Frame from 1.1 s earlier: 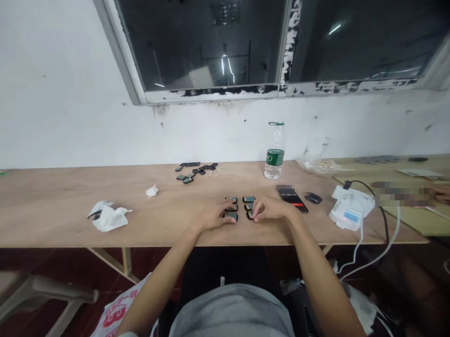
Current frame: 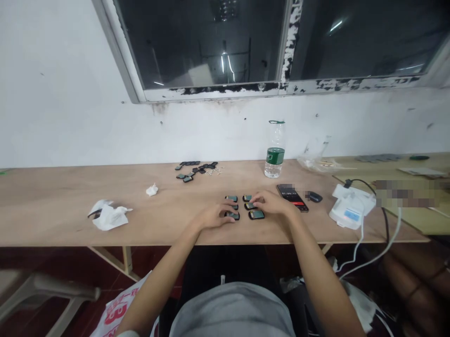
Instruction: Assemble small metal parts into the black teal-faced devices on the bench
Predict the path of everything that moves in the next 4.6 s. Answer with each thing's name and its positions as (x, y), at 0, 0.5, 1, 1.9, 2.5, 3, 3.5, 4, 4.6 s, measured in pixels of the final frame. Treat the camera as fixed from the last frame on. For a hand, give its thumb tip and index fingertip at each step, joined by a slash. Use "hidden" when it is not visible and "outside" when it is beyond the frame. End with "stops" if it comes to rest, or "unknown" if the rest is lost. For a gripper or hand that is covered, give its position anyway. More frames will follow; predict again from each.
black teal-faced device: (256, 214) (256, 214) (256, 214) (251, 212) (241, 203) (240, 200) (239, 202) (256, 214) hidden
small metal cylinder: hidden hidden hidden hidden hidden hidden (230, 202) (210, 202) hidden
left hand: (236, 221)/(239, 216) (234, 211)/(238, 212) (234, 213)/(238, 212) (238, 212)/(242, 211) (233, 206)/(241, 199) (225, 203)/(239, 195) (229, 201)/(235, 196) (211, 202)/(214, 199) (214, 206)/(217, 201)
right hand: (254, 204)/(249, 205) (254, 206)/(249, 207) (255, 206)/(251, 208) (252, 214)/(251, 209) (242, 204)/(239, 200) (240, 199)/(239, 196) (242, 201)/(241, 200) (260, 214)/(259, 208) (235, 212)/(237, 214)

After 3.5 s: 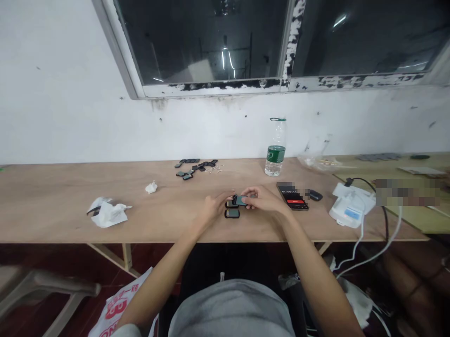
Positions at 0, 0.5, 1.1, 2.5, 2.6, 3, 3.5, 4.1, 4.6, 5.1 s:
black teal-faced device: (232, 213) (232, 213) (231, 214) (231, 199) (231, 199) (232, 199) (232, 199) (231, 216) stops
black teal-faced device: (239, 200) (255, 212) hidden (252, 214) stops
small metal cylinder: (229, 200) (210, 200) hidden hidden hidden hidden hidden (214, 202) stops
left hand: (228, 199)/(235, 194) (210, 199)/(214, 196) (214, 203)/(216, 199) (223, 200)/(231, 202) (223, 200)/(231, 201) (220, 199)/(232, 199) (224, 200)/(231, 198) (207, 203)/(212, 197) (211, 204)/(215, 200) (214, 203)/(216, 200)
right hand: (241, 199)/(241, 198) (260, 213)/(258, 207) (235, 210)/(236, 212) (231, 200)/(233, 199) (232, 200)/(233, 199) (232, 199)/(234, 197) (232, 199)/(235, 198) (232, 214)/(233, 214) (237, 205)/(233, 208) (237, 207)/(233, 202)

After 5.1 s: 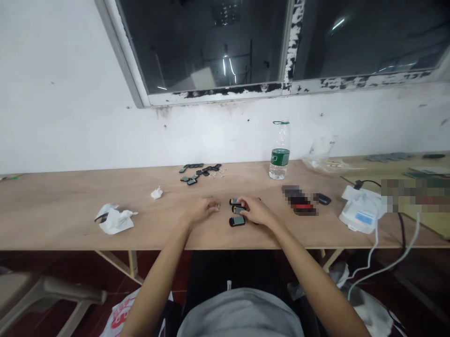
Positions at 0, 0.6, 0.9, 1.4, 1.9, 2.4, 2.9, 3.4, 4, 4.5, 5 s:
black teal-faced device: hidden hidden hidden hidden hidden hidden (258, 200) (264, 198) (241, 200) stops
small metal cylinder: hidden hidden hidden hidden (214, 197) (214, 206) stops
left hand: (220, 208)/(221, 205) (228, 203)/(239, 201) (225, 203)/(237, 201) (229, 203)/(238, 199) (215, 198)/(218, 197) (214, 208)/(219, 201) (212, 201)/(216, 201) (214, 201)/(217, 199) (232, 202)/(239, 198) stops
right hand: (243, 212)/(238, 206) (238, 202)/(233, 199) (237, 201)/(232, 198) (238, 200)/(234, 197) (239, 206)/(238, 204) (249, 201)/(243, 200) (260, 203)/(254, 202) (265, 203)/(262, 198) (244, 200)/(241, 196) stops

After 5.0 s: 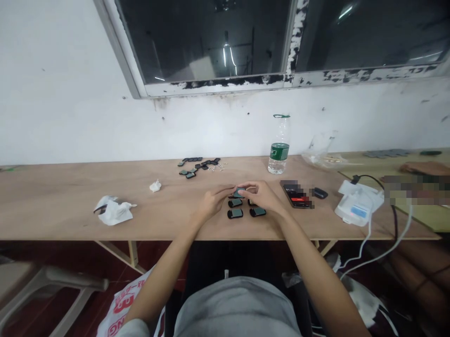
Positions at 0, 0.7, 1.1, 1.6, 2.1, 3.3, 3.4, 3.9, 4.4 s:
black teal-faced device: (239, 193) (255, 193) (251, 195) stops
black teal-faced device: (254, 202) (254, 202) (254, 202) (255, 201) (240, 196) (240, 198) (240, 197) (254, 201) (251, 203)
left hand: (227, 195)/(238, 190) (205, 201)/(210, 191) (209, 203)/(214, 195) (207, 194)/(211, 192) (230, 196)/(235, 195) (231, 200)/(239, 195) (229, 198)/(238, 194) (207, 197)/(212, 191) (208, 201)/(212, 195)
right hand: (238, 192)/(236, 189) (258, 192)/(256, 192) (256, 193)/(255, 195) (255, 202)/(261, 202) (243, 195)/(243, 193) (239, 195)/(240, 194) (241, 194)/(241, 194) (256, 199)/(255, 199) (248, 193)/(247, 198)

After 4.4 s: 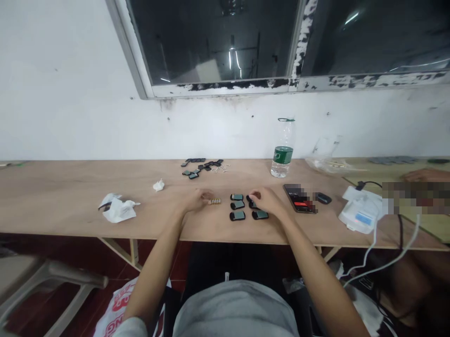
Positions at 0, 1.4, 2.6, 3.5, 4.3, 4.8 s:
black teal-faced device: (237, 197) (228, 191) (234, 192) (238, 197) stops
left hand: (210, 202)/(214, 196) (220, 192)/(226, 191) (226, 195)/(232, 190) unknown
right hand: (251, 195)/(249, 200) (227, 192)/(230, 191) (235, 193)/(235, 187) (241, 196)/(235, 196) (262, 196)/(255, 194) (260, 196)/(254, 195)

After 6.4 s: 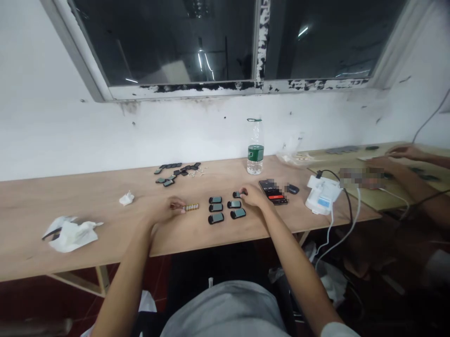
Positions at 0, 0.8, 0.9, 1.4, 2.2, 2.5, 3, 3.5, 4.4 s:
black teal-faced device: (238, 195) (230, 190) (227, 192) (217, 195) (225, 189) (236, 195) (230, 197) (230, 196) hidden
black teal-faced device: (234, 204) (234, 204) (234, 204) (234, 204) (234, 204) (234, 204) (234, 204) (233, 204) (217, 198)
small metal cylinder: (188, 208) (188, 208) (188, 208) (188, 208) (188, 208) (188, 208) (188, 208) (187, 208) (211, 198)
small metal cylinder: (184, 209) (202, 197) (206, 196) (211, 196) (222, 190) hidden hidden hidden hidden
left hand: (186, 211)/(185, 207) (201, 198)/(205, 194) (205, 198)/(209, 193) (211, 200)/(215, 194) (208, 198)/(207, 192) (195, 204)/(194, 200) (189, 213)/(188, 208) (187, 212)/(187, 210) (212, 201)/(215, 197)
right hand: (242, 195)/(240, 194) (231, 192)/(232, 188) (228, 192)/(228, 189) (218, 196)/(219, 193) (228, 190)/(228, 186) (238, 193)/(238, 195) (236, 197)/(238, 199) (235, 206)/(238, 204) (218, 195)/(218, 194)

